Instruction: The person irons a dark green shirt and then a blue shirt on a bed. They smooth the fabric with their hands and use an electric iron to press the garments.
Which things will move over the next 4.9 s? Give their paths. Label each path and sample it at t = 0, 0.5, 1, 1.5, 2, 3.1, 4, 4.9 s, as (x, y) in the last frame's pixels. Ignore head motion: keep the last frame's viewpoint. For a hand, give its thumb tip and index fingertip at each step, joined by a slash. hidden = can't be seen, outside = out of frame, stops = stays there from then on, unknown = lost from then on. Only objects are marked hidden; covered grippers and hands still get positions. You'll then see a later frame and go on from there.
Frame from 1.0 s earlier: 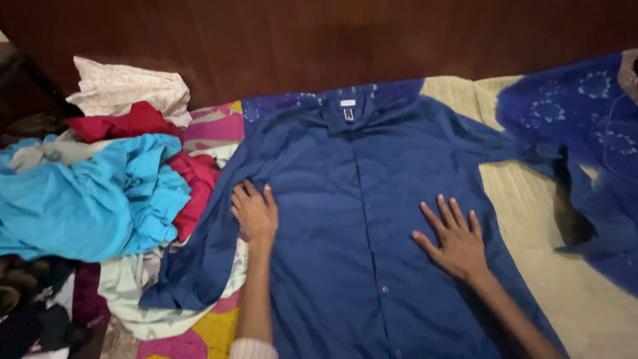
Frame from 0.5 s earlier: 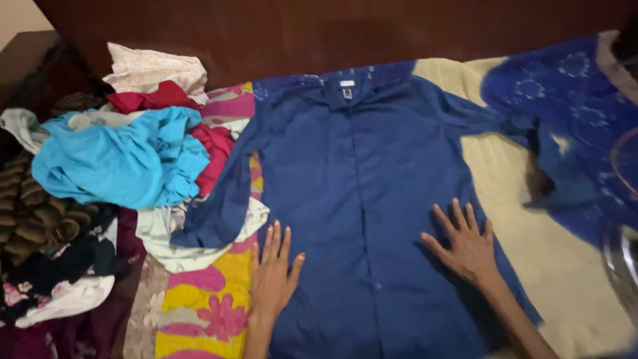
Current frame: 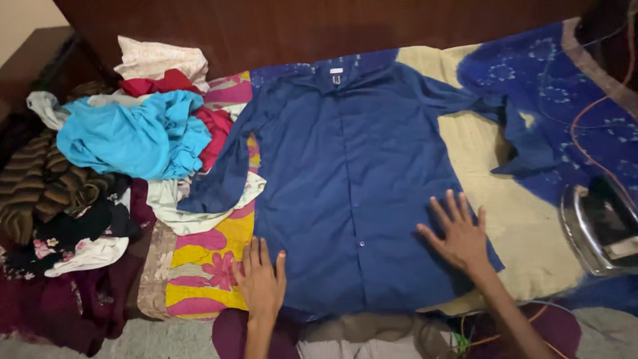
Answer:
electric iron with black handle: (604, 227) (604, 227) (584, 231) (577, 235) (486, 206) (372, 146) (383, 222) (431, 241)
left hand: (280, 254)/(259, 239) (326, 275)/(314, 244) (403, 268)/(394, 231) (461, 267)/(450, 230) (429, 259)/(410, 218) (412, 233)/(406, 213) (348, 282)/(354, 274) (389, 237)/(373, 215)
right hand: (421, 230)/(436, 197) (407, 249)/(424, 215) (588, 193)/(605, 187) (602, 192)/(590, 209) (484, 166)/(484, 177) (355, 100)/(371, 114) (370, 180)/(376, 199) (425, 204)/(436, 213)

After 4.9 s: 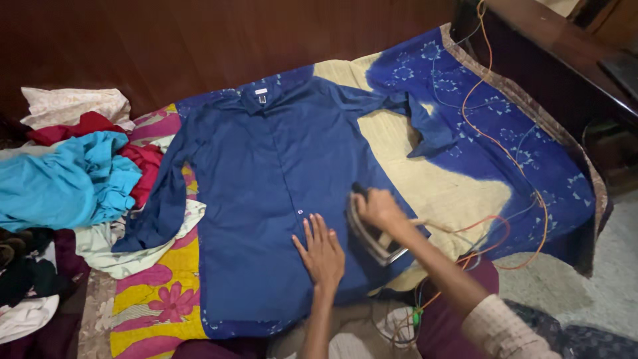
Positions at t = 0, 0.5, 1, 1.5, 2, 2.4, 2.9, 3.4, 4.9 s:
electric iron with black handle: (378, 228) (400, 221) (373, 208) (344, 190) (331, 171) (353, 191) (344, 174) (357, 177) (396, 198)
left hand: (331, 231)/(313, 215) (335, 234)/(315, 218) (354, 221)/(321, 208) (351, 221)/(322, 208) (350, 224)/(321, 210) (313, 187)/(302, 176) stops
right hand: (357, 194)/(368, 200) (379, 191)/(392, 195) (349, 198)/(360, 185) (320, 175)/(335, 167) (315, 146)/(329, 149) (333, 169)/(349, 169) (328, 153)/(341, 149) (344, 154)/(357, 153) (379, 175)/(395, 176)

